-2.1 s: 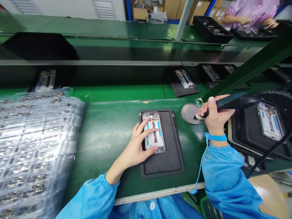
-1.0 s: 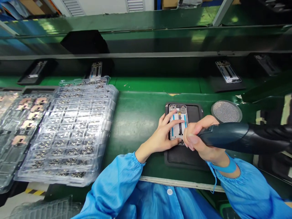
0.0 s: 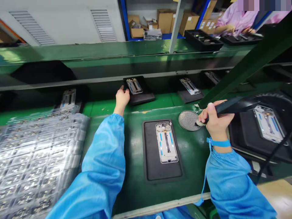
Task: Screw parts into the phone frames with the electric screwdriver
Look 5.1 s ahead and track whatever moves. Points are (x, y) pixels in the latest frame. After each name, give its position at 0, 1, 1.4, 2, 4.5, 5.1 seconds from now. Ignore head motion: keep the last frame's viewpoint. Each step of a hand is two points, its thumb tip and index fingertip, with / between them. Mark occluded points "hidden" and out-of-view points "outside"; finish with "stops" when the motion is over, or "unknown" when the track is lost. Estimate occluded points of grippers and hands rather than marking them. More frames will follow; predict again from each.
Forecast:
electric screwdriver: (229, 107) (226, 110) (223, 112) (190, 125) (198, 126) (200, 126)
black tray with phone frame: (139, 90) (174, 89) stops
black tray with phone frame: (162, 150) (162, 172) (161, 174) (161, 174) (161, 169) (161, 169)
left hand: (129, 89)/(128, 86) (158, 134)/(160, 134) (155, 139)/(158, 134) (164, 146)/(162, 135) (170, 178)/(173, 181) (169, 179)/(171, 181)
right hand: (207, 104)/(212, 107) (206, 105)/(212, 109) (206, 106)/(213, 109) (168, 128)/(175, 127) (175, 120)/(181, 124) (173, 120)/(182, 126)

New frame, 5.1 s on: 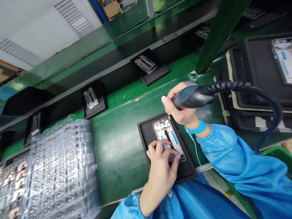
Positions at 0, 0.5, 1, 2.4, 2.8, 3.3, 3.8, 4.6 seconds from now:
electric screwdriver: (189, 98) (189, 97) (217, 84) (215, 69) (216, 73) (217, 74) (217, 74) (183, 109)
left hand: (175, 155)/(177, 156) (177, 155)/(178, 158) (174, 152)/(174, 145) (167, 134)/(163, 123) (167, 133)/(163, 121) (169, 128)/(165, 118) (168, 128)/(165, 118) (170, 128)/(169, 119)
right hand: (157, 100)/(170, 103) (155, 101)/(168, 100) (176, 85)/(186, 87) (188, 72)/(201, 75) (187, 78)/(201, 78) (186, 79)/(200, 80) (186, 80)/(199, 81) (161, 119)/(170, 117)

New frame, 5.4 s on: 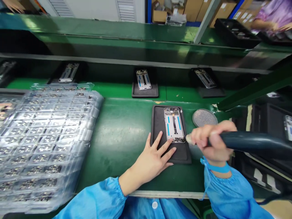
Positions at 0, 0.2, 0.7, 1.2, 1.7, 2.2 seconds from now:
electric screwdriver: (244, 141) (254, 136) (273, 125) (248, 113) (250, 115) (273, 124)
black tray with phone frame: (171, 134) (182, 126) (198, 75) stops
black tray with phone frame: (145, 82) (145, 82) (156, 77) (168, 81) (169, 149) (181, 165)
left hand: (170, 164)/(176, 148) (175, 152)/(181, 140) (157, 99)/(157, 91) (149, 98)/(149, 98) (159, 174)/(162, 177) (159, 129)/(163, 120)

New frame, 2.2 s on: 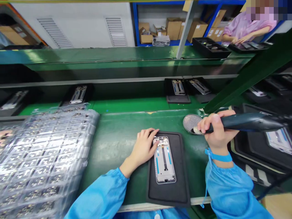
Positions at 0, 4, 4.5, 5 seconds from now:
electric screwdriver: (240, 122) hidden hidden (216, 120)
black tray with phone frame: (168, 168) (163, 143) stops
left hand: (155, 139)/(158, 129) (176, 186)/(172, 178) (170, 173)/(167, 162) (165, 162)/(166, 150)

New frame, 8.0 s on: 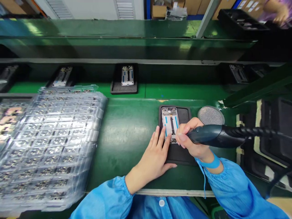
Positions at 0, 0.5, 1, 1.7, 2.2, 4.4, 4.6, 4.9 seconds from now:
electric screwdriver: (210, 136) (257, 135) (270, 108) (261, 107) (283, 113) (214, 126) (232, 124) (244, 124)
black tray with phone frame: (125, 79) (125, 79) (142, 104) (171, 147) (172, 155) (175, 155) stops
small phone part: hidden hidden hidden hidden hidden (63, 103) (74, 96) (172, 162)
left hand: (175, 169)/(173, 134) (153, 97)/(155, 84) unknown
right hand: (177, 136)/(186, 134) (232, 116)/(236, 122) (243, 99)/(244, 105) (236, 99)/(239, 105) (245, 102)/(248, 108) (200, 120)/(207, 122) (204, 117)/(211, 119) (212, 114)/(217, 116)

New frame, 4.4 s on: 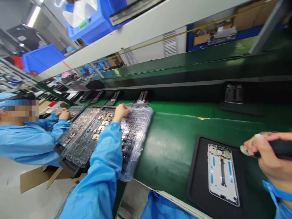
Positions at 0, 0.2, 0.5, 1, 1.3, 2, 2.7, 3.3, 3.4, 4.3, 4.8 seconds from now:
electric screwdriver: (276, 148) outside outside outside outside outside outside outside outside outside outside
black tray with phone frame: (219, 176) (219, 176) (219, 176) (219, 176) (219, 176) (219, 176) (219, 176) (219, 176) (219, 176) (200, 99) (199, 91)
black tray with phone frame: (143, 97) (143, 97) (143, 97) (143, 97) (143, 97) (143, 97) (143, 97) (143, 97) (143, 97) (143, 97) (169, 93)
small phone part: (130, 110) (138, 106) (213, 179) (223, 192) (222, 193) hidden hidden hidden hidden hidden hidden
left hand: (133, 107)/(129, 108) (141, 108)/(138, 107) (210, 173)/(212, 180) (219, 190)/(220, 192) (213, 184)/(218, 183) (222, 162)/(219, 144) (223, 162)/(223, 145) (225, 164)/(228, 147) (224, 163)/(228, 147) (199, 116)/(199, 101) (172, 109)/(171, 100)
right hand: (250, 137)/(266, 143) (257, 134)/(273, 140) (268, 131)/(283, 138) (269, 129)/(277, 135) (284, 128)/outside outside outside (246, 150)/(255, 151) (242, 150)/(252, 151) (271, 144)/(284, 153) (291, 135)/outside

